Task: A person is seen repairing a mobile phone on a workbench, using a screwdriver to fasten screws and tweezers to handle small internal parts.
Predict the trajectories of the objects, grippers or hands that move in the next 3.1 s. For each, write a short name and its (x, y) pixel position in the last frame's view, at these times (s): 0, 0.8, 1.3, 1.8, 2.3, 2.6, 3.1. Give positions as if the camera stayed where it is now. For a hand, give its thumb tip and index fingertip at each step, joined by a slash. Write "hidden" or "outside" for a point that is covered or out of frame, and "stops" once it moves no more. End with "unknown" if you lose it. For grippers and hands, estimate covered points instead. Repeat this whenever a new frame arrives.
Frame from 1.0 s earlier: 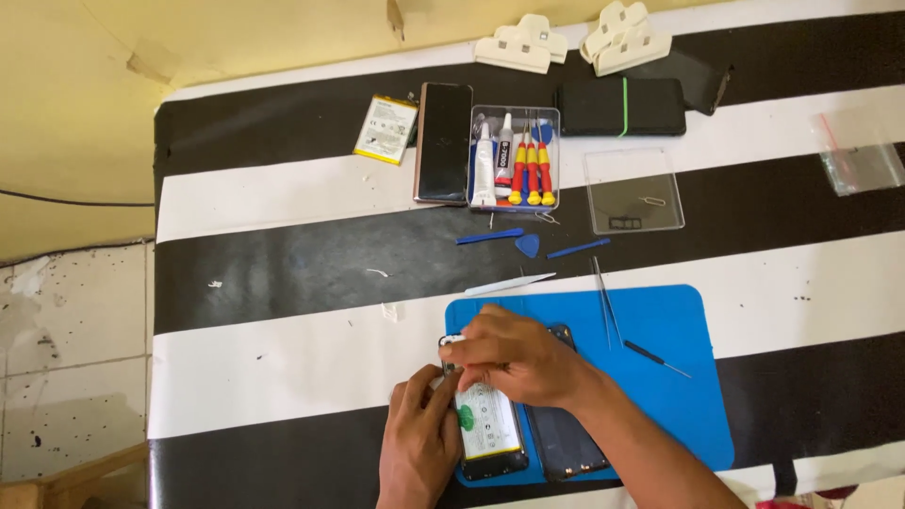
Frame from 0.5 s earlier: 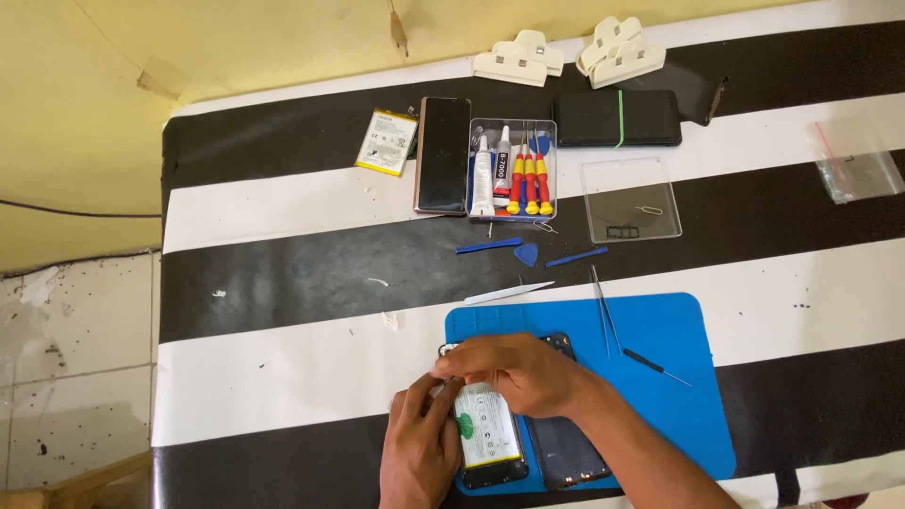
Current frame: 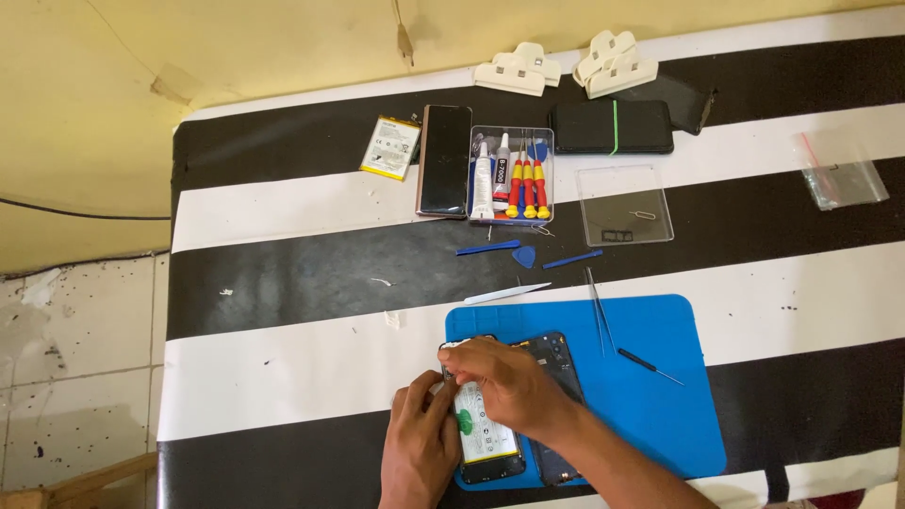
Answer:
red and yellow screwdriver: hidden (533, 341) (530, 337) (515, 352) (500, 354) (491, 355) (500, 358)
left hand: (442, 408)/(457, 376) (465, 405)/(465, 369) (476, 408)/(482, 368) stops
right hand: (465, 381)/(448, 358) (526, 351)/(542, 317) (520, 351)/(535, 313) (517, 360)/(514, 337) (507, 375)/(497, 354) (499, 372)/(494, 349) (508, 370)/(501, 348)

